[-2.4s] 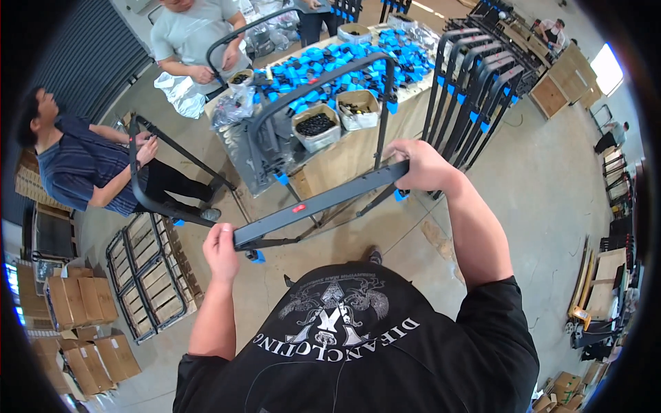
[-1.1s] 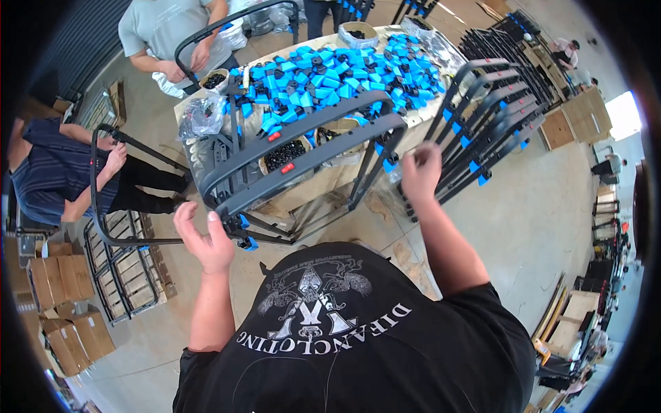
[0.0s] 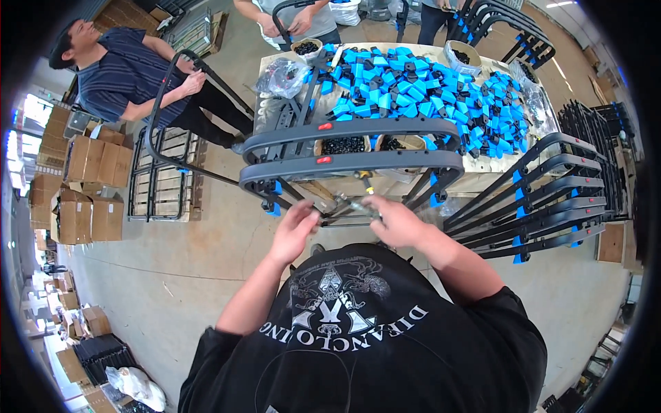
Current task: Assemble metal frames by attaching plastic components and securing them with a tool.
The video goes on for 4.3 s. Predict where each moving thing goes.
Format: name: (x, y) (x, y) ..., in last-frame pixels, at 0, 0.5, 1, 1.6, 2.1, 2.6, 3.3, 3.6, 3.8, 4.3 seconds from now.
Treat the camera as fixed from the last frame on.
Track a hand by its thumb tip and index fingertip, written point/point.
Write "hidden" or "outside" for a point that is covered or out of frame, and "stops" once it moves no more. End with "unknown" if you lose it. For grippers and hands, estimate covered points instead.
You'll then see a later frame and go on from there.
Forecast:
yellow and black T-handle hex key: (365, 182) (274, 206) (252, 205) (258, 206) (259, 205) (260, 206) (262, 205) (264, 205) (255, 209) (258, 208)
silver ratchet wrench: (362, 208) (297, 253) (338, 243) (332, 250) (325, 243) (291, 214) (288, 214) (291, 213) (278, 235) (283, 222)
left hand: (313, 216)/(313, 208) (263, 217)/(264, 203) (251, 202)/(249, 197) (258, 204)/(256, 202) (263, 206)/(261, 202) (261, 204)/(259, 198) (265, 200)/(264, 202) stops
right hand: (374, 219)/(369, 202) (318, 269)/(301, 242) (331, 254)/(328, 247) (327, 259)/(328, 256) (319, 255)/(322, 249) (290, 223)/(299, 210) (282, 227)/(290, 225) (280, 225)/(287, 227) (273, 220)/(276, 226) (281, 223)/(287, 226)

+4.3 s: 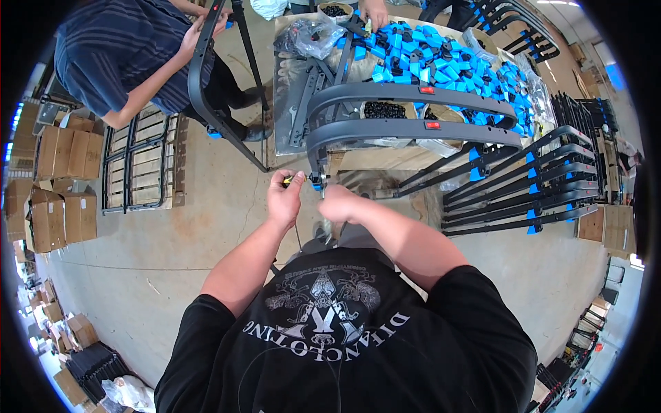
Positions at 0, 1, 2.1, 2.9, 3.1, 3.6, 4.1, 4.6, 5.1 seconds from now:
yellow and black T-handle hex key: (291, 181) (288, 182) (290, 179) (291, 179) (287, 183) (287, 182) (271, 182) (440, 188) (482, 188)
silver ratchet wrench: (324, 196) (321, 220) (329, 218) (330, 204) (328, 201) (328, 200) (402, 212) (426, 198) (453, 182)
left hand: (302, 175)/(298, 178) (297, 173)/(292, 176) (300, 172)/(297, 175) (302, 173)/(292, 168) (301, 201)/(288, 193) (307, 196)/(304, 198) (289, 179)/(283, 182) (436, 204)/(435, 199) (460, 180)/(456, 176)
right hand: (324, 198)/(328, 201) (314, 207)/(314, 215) (314, 212)/(321, 210) (321, 220)/(326, 206) (320, 219)/(332, 203) (320, 214)/(330, 203) (392, 224)/(391, 222) (437, 194)/(419, 201) (482, 190)/(474, 181)

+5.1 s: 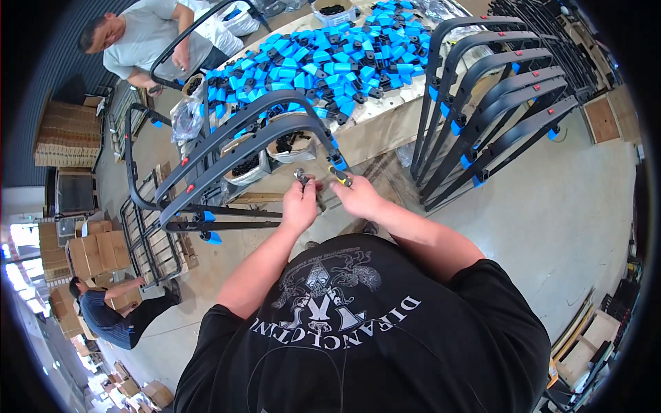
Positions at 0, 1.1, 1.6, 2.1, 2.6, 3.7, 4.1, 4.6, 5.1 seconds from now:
yellow and black T-handle hex key: (340, 177) (355, 152) (357, 152) (361, 148) stops
silver ratchet wrench: (308, 187) (328, 189) (331, 183) (322, 176) (348, 194) (348, 189) (348, 187) (353, 182) (347, 195)
left hand: (312, 182)/(313, 178) (330, 167)/(335, 168) (337, 178)/(331, 179) (337, 166)/(341, 172) (342, 171)/(346, 176) (353, 178)/(345, 179) (352, 182)/(337, 179) (353, 177)/(343, 176) (348, 177)/(341, 183)
right hand: (332, 182)/(329, 174) (356, 139)/(353, 149) (354, 139)/(356, 155) (359, 138)/(360, 151) (355, 138)/(358, 150) (353, 144)/(365, 150) (350, 145)/(364, 150) (351, 149)/(367, 152) (349, 149)/(361, 150)

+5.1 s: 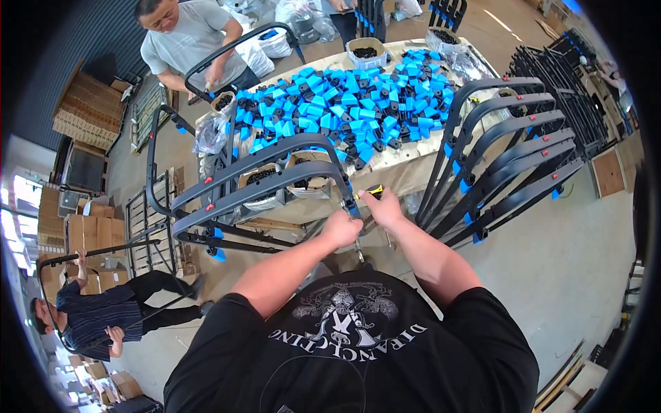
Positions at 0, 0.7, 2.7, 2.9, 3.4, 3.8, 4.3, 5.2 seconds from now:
black metal U-frame with blue clips and red sticker: (253, 191) (253, 191) (276, 189) (276, 196) (270, 200) (269, 204) (277, 212) (281, 207)
yellow and black T-handle hex key: (373, 192) (376, 194) (313, 172) stops
left hand: (358, 222)/(351, 226) (355, 222)/(345, 221) (228, 241)/(226, 242) (234, 252)/(232, 256) (231, 251)/(228, 255) (225, 253)/(221, 259) (235, 245)/(229, 247) (235, 253)/(230, 242)
right hand: (363, 195)/(375, 198) (373, 216)/(379, 215) (353, 198)/(370, 194) (359, 210)/(372, 206) (355, 204)/(355, 210) (350, 201)/(355, 216) (354, 208)/(365, 210) (352, 216)/(354, 203)

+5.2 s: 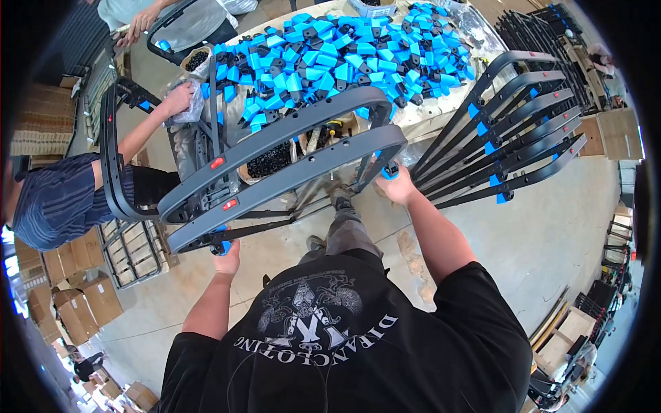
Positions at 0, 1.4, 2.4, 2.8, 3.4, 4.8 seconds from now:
black metal U-frame with blue clips and red sticker: (289, 178) (259, 159) stops
black metal U-frame with blue clips and red sticker: (112, 145) (114, 151) (157, 318) (188, 361) (221, 364) (285, 216)
left hand: (236, 240)/(227, 228) (140, 189)/(142, 198) (211, 358)/(216, 364) (251, 392)/(255, 397) (268, 355)/(276, 351) (181, 266)/(197, 268)
right hand: (377, 180)/(377, 165) (415, 165)/(424, 142) (335, 268)/(328, 258) (301, 292)/(293, 279) (348, 321)/(325, 301) (405, 172)/(403, 160)

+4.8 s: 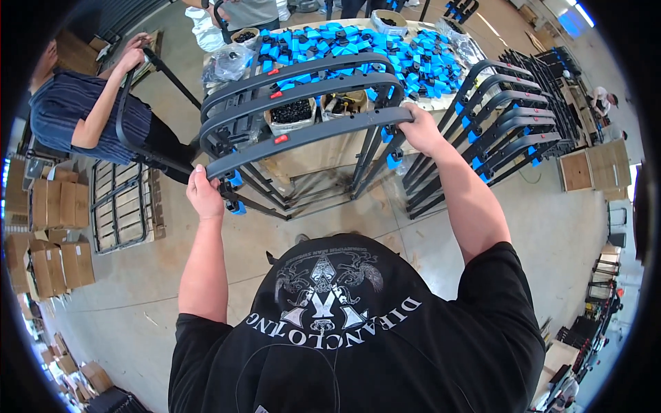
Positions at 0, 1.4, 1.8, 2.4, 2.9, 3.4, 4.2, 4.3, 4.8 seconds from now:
yellow and black T-handle hex key: (341, 104) hidden hidden (315, 164) (239, 201) (217, 201) (222, 201) stops
silver ratchet wrench: hidden hidden hidden (320, 186) (287, 203) (296, 212) (293, 218) (289, 209) (257, 211)
left hand: (197, 165)/(210, 173) (248, 129)/(232, 108) (247, 129)/(235, 108) (234, 167)/(229, 161) (236, 208)/(237, 196) (220, 194)/(220, 196) (222, 194)/(223, 194) (223, 194)/(221, 192) (223, 194)/(224, 197)
right hand: (400, 122)/(399, 115) (329, 105)/(337, 100) (330, 113)/(335, 107) (327, 205)/(334, 199) (287, 219)/(285, 211) (295, 222)/(294, 216) (291, 228)/(292, 226) (283, 221)/(286, 220) (259, 219)/(265, 210)

